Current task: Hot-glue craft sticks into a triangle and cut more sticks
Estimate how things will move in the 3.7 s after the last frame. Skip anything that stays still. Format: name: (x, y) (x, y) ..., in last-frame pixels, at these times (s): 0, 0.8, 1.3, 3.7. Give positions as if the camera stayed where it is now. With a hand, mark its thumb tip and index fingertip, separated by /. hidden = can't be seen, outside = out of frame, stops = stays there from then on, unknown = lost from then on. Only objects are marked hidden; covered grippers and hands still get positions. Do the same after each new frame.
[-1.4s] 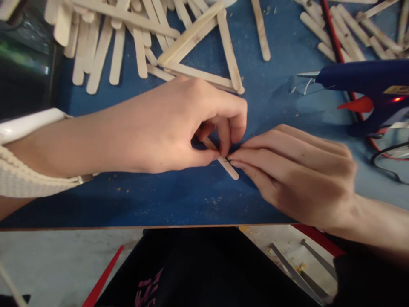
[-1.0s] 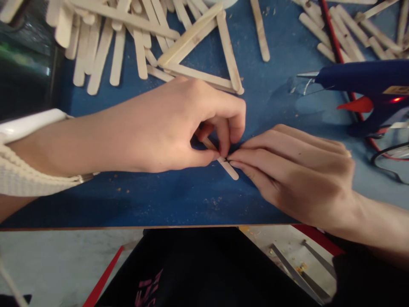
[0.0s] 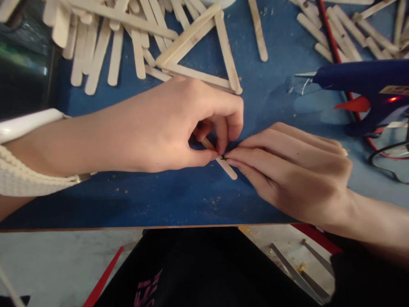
wooden craft stick: (220, 159) (219, 157) (219, 157) (210, 158)
yellow craft knife: (228, 159) hidden hidden (277, 162)
right hand: (234, 158)/(227, 161) (248, 157)/(229, 166) (250, 158)/(231, 165) (260, 162)/(243, 164)

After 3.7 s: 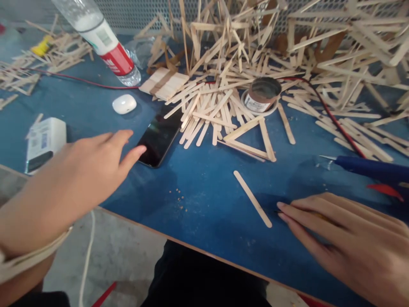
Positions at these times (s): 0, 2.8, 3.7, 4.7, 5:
yellow craft knife: (313, 217) (309, 224) stops
right hand: (297, 213)/(281, 212) (289, 209)/(277, 210) stops

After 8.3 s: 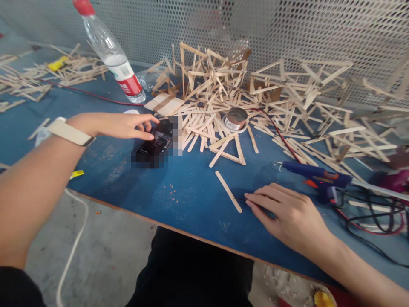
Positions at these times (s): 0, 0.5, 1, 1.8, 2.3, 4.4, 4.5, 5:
left hand: (155, 138)/(157, 125) (158, 138)/(160, 125) (168, 146)/(175, 128) (170, 136)/(166, 114) (164, 128)/(164, 114) (171, 133)/(166, 112) (172, 135)/(165, 112) (162, 138)/(163, 114)

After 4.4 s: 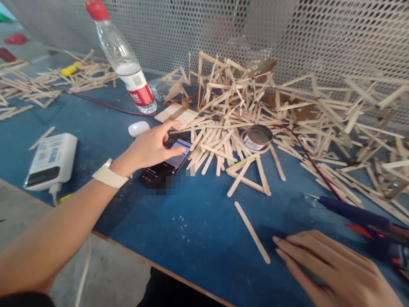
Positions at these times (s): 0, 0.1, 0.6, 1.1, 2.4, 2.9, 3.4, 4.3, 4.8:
left hand: (184, 149)/(179, 124) (185, 151)/(178, 123) (174, 155)/(176, 126) (157, 186)/(179, 131) (167, 163)/(174, 129) (167, 160)/(178, 131) (167, 150)/(174, 129) (158, 144)/(164, 144) (158, 150)/(168, 143)

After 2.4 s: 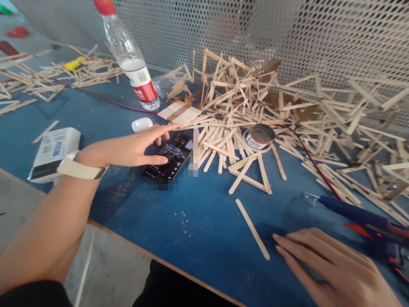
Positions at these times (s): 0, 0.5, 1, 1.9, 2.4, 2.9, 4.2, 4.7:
yellow craft knife: hidden hidden hidden hidden hidden hidden (309, 246) (273, 235)
left hand: (169, 159)/(177, 126) (169, 156)/(181, 128) (170, 147)/(177, 126) (161, 140)/(167, 141) (161, 146)/(171, 140) (164, 154)/(172, 148) (256, 218)/(255, 229) (261, 220)/(253, 233)
right hand: (298, 249)/(276, 245) (295, 249)/(275, 245) (292, 248)/(273, 245) (290, 246)/(273, 243) (291, 248)/(274, 244) (290, 245)/(274, 243) (287, 239)/(279, 238) (292, 241)/(280, 240)

